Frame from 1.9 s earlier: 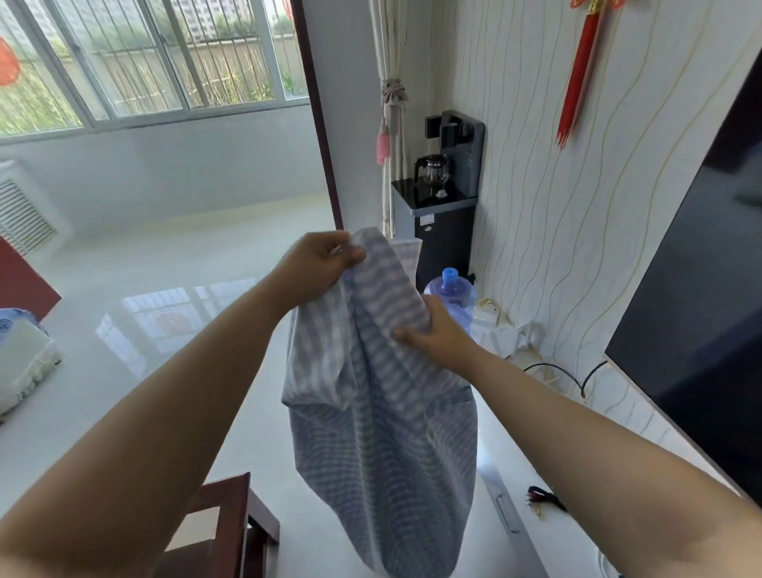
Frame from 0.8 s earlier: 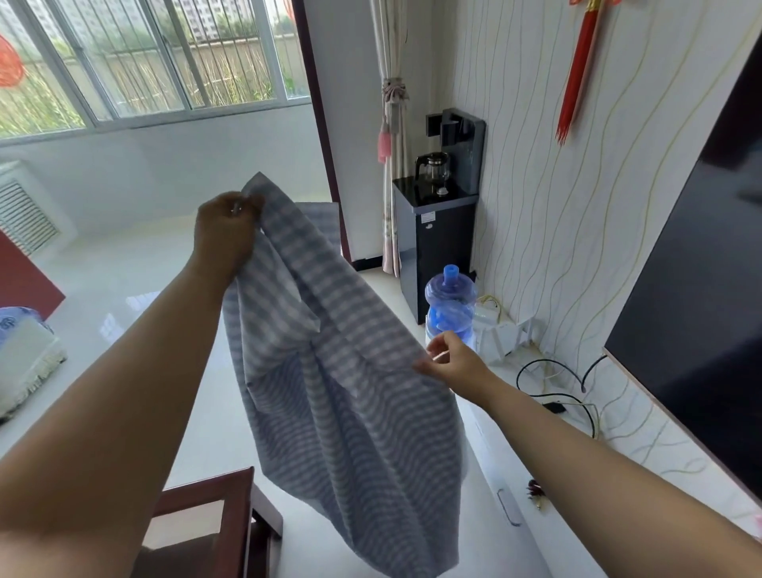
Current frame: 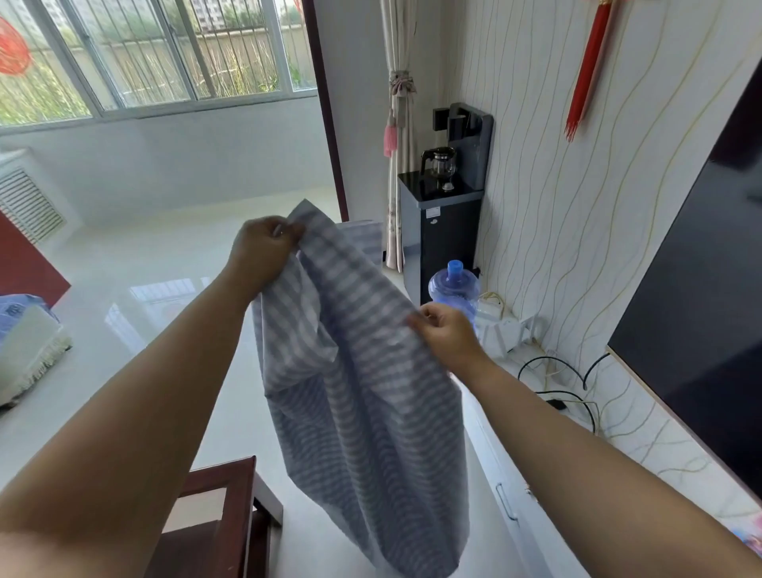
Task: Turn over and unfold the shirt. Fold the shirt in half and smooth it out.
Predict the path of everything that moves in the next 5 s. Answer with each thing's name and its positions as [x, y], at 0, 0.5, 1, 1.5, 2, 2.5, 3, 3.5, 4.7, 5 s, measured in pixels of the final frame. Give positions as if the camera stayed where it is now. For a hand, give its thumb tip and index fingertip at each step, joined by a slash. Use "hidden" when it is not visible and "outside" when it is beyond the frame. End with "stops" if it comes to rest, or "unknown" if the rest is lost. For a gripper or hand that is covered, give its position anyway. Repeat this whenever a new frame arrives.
blue-grey checked shirt: [361, 393] [378, 369] [387, 406] [376, 408] [349, 431] [353, 441] [346, 439] [355, 386] [360, 353] [360, 367]
left hand: [302, 224]/[303, 243] [273, 230]/[269, 226] [354, 254]/[350, 249] [207, 226]/[251, 247] [309, 259]/[330, 288] [335, 306]/[339, 313] [330, 299]/[334, 309] [336, 363]/[344, 363] [280, 334]/[277, 355] [260, 332]/[267, 363]
right hand: [403, 313]/[408, 325] [507, 275]/[505, 281] [330, 316]/[329, 221] [383, 290]/[396, 267] [337, 276]/[349, 285] [348, 287]/[353, 300] [328, 279]/[352, 298] [346, 179]/[356, 204] [385, 87]/[401, 123] [424, 112]/[441, 146]

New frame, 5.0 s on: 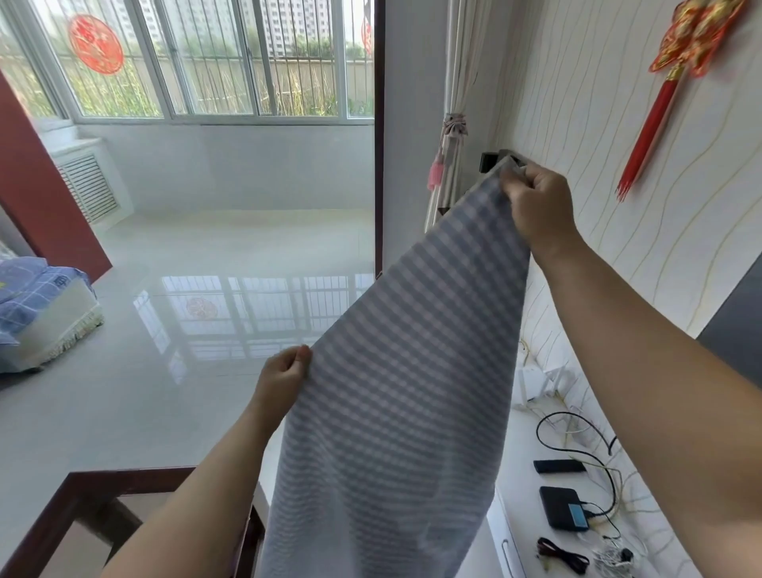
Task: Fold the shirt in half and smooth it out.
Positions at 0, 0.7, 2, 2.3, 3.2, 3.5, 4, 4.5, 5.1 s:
blue-grey checked shirt: [405, 393] [375, 482] [382, 492] [367, 492] [376, 470] [375, 479] [386, 465] [387, 442] [376, 444]
left hand: [308, 342]/[309, 373] [319, 390]/[315, 415] [366, 419]/[352, 432] [357, 409]/[337, 412] [368, 419]/[371, 398] [364, 423]/[353, 422] [351, 504]/[359, 482] [325, 479]/[298, 479] [283, 433]/[276, 444]
right hand: [505, 164]/[519, 197] [510, 341]/[510, 353] [378, 402]/[393, 413] [372, 374]/[381, 382] [369, 362]/[369, 367] [369, 370]/[374, 380] [382, 345]/[383, 352] [423, 314]/[429, 327] [447, 320]/[457, 331]

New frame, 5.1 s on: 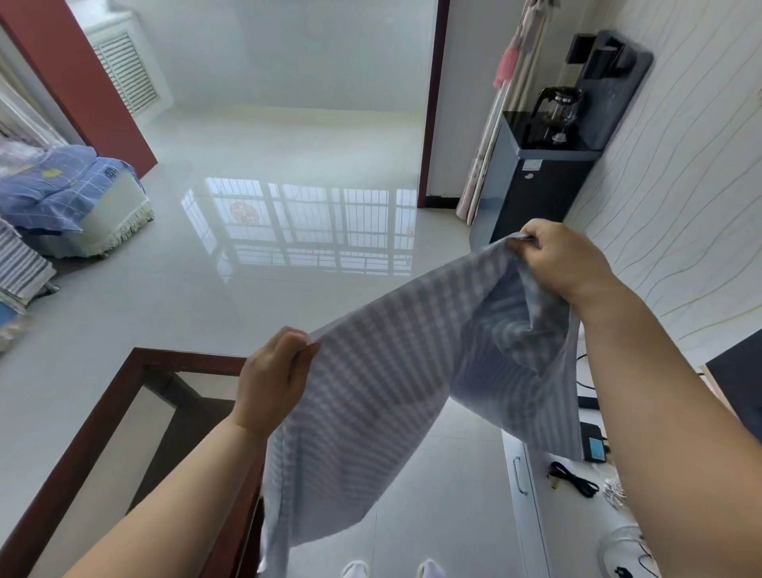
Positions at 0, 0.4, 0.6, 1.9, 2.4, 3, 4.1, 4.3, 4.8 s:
blue-grey checked shirt: [411, 364] [404, 377] [406, 380] [431, 438] [441, 431] [422, 427] [411, 405] [419, 398] [422, 383]
left hand: [314, 340]/[307, 350] [300, 327]/[305, 328] [300, 334]/[300, 350] [407, 361]/[409, 358] [434, 352]/[420, 349] [426, 360]/[405, 360] [360, 380]/[351, 378] [356, 418]/[348, 398] [335, 429]/[334, 423]
right hand: [510, 238]/[520, 252] [503, 275]/[517, 293] [502, 276]/[517, 290] [410, 333]/[403, 336] [439, 339]/[428, 343] [430, 339]/[423, 347] [417, 290]/[413, 294] [427, 273]/[418, 274] [440, 243]/[433, 247]

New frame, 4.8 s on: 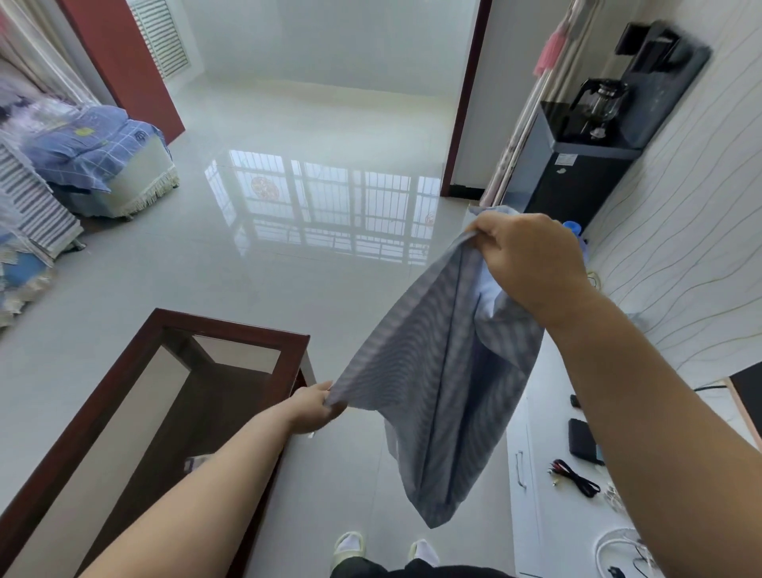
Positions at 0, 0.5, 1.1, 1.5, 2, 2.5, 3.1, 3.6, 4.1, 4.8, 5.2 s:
blue-grey checked shirt: [443, 364] [442, 345] [443, 348] [452, 355] [462, 352] [461, 352] [463, 326] [481, 313] [469, 315] [458, 310] [483, 293]
left hand: [351, 401]/[348, 397] [381, 392]/[384, 365] [360, 353]/[351, 335] [382, 373]/[394, 341] [366, 325]/[366, 324] [304, 356]/[288, 362] [316, 350]/[310, 370] [321, 363]/[324, 370] [429, 358]/[424, 325] [382, 336]/[383, 338] [336, 358]/[343, 371]
right hand: [480, 223]/[471, 227] [481, 199]/[470, 202] [483, 205]/[473, 205] [495, 225]/[481, 225] [529, 217]/[516, 217] [534, 248]/[524, 253] [575, 176]/[559, 174] [585, 132]/[571, 134] [526, 155]/[520, 170] [524, 121]/[514, 144] [621, 45]/[608, 78]

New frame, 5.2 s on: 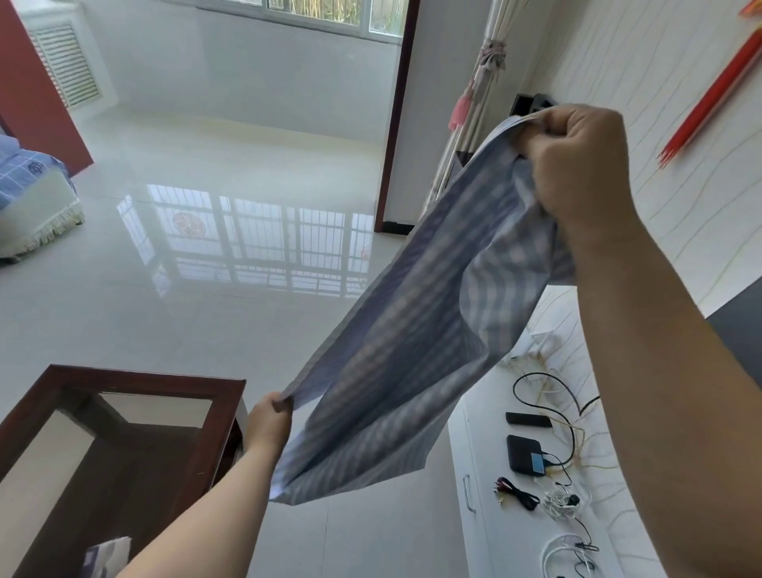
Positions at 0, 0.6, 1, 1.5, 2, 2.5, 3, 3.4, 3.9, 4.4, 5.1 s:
blue-grey checked shirt: [423, 322] [413, 355] [398, 358] [376, 370] [363, 353] [360, 403] [374, 411] [382, 414] [366, 410] [378, 415] [380, 370]
left hand: [279, 400]/[288, 413] [209, 399]/[211, 403] [180, 347]/[177, 345] [206, 298]/[203, 304] [279, 268]/[276, 271] [372, 302]/[373, 301] [360, 294]/[368, 313] [366, 310]/[387, 325] [382, 320]/[389, 321] [394, 314]/[391, 322] [325, 216]/[326, 221]
right hand: [514, 120]/[508, 142] [506, 220]/[510, 242] [517, 268]/[517, 277] [489, 290]/[498, 289] [473, 301]/[469, 302] [374, 295]/[364, 292] [368, 307]/[361, 308] [370, 295]/[364, 301] [365, 287]/[363, 286] [367, 287]/[379, 288] [412, 371]/[417, 367]

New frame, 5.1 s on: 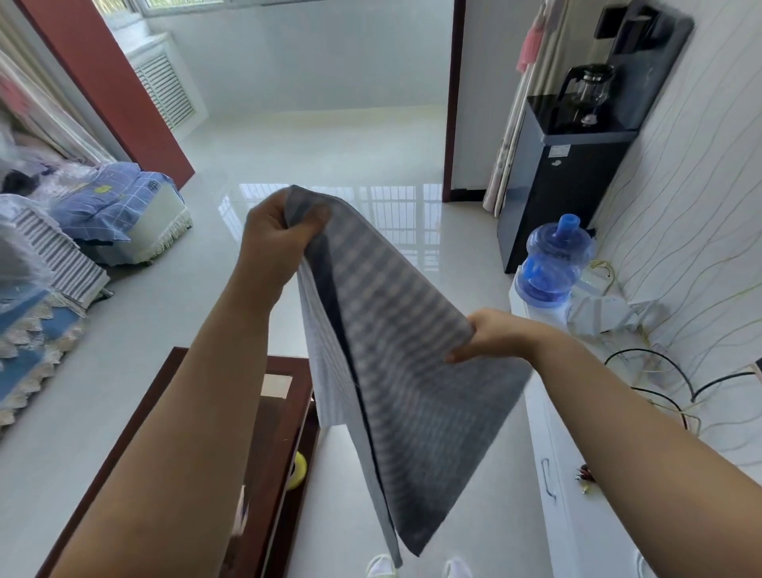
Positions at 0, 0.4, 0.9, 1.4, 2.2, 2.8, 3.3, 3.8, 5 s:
blue-grey checked shirt: [399, 364] [391, 348] [412, 349] [440, 394] [450, 406] [415, 372] [423, 375] [397, 368] [366, 374]
left hand: [326, 212]/[324, 217] [294, 240]/[263, 262] [284, 268]/[284, 267] [382, 293]/[355, 230] [339, 352]/[350, 363] [347, 311]/[345, 323] [339, 346]/[391, 308] [363, 293]/[360, 325] [299, 297]/[278, 298]
right hand: [442, 361]/[449, 357] [485, 321]/[499, 330] [515, 267]/[501, 277] [465, 329]/[480, 332] [463, 351]/[478, 353] [519, 313]/[512, 314] [487, 288]/[475, 278] [445, 262]/[452, 233] [409, 290]/[411, 249]

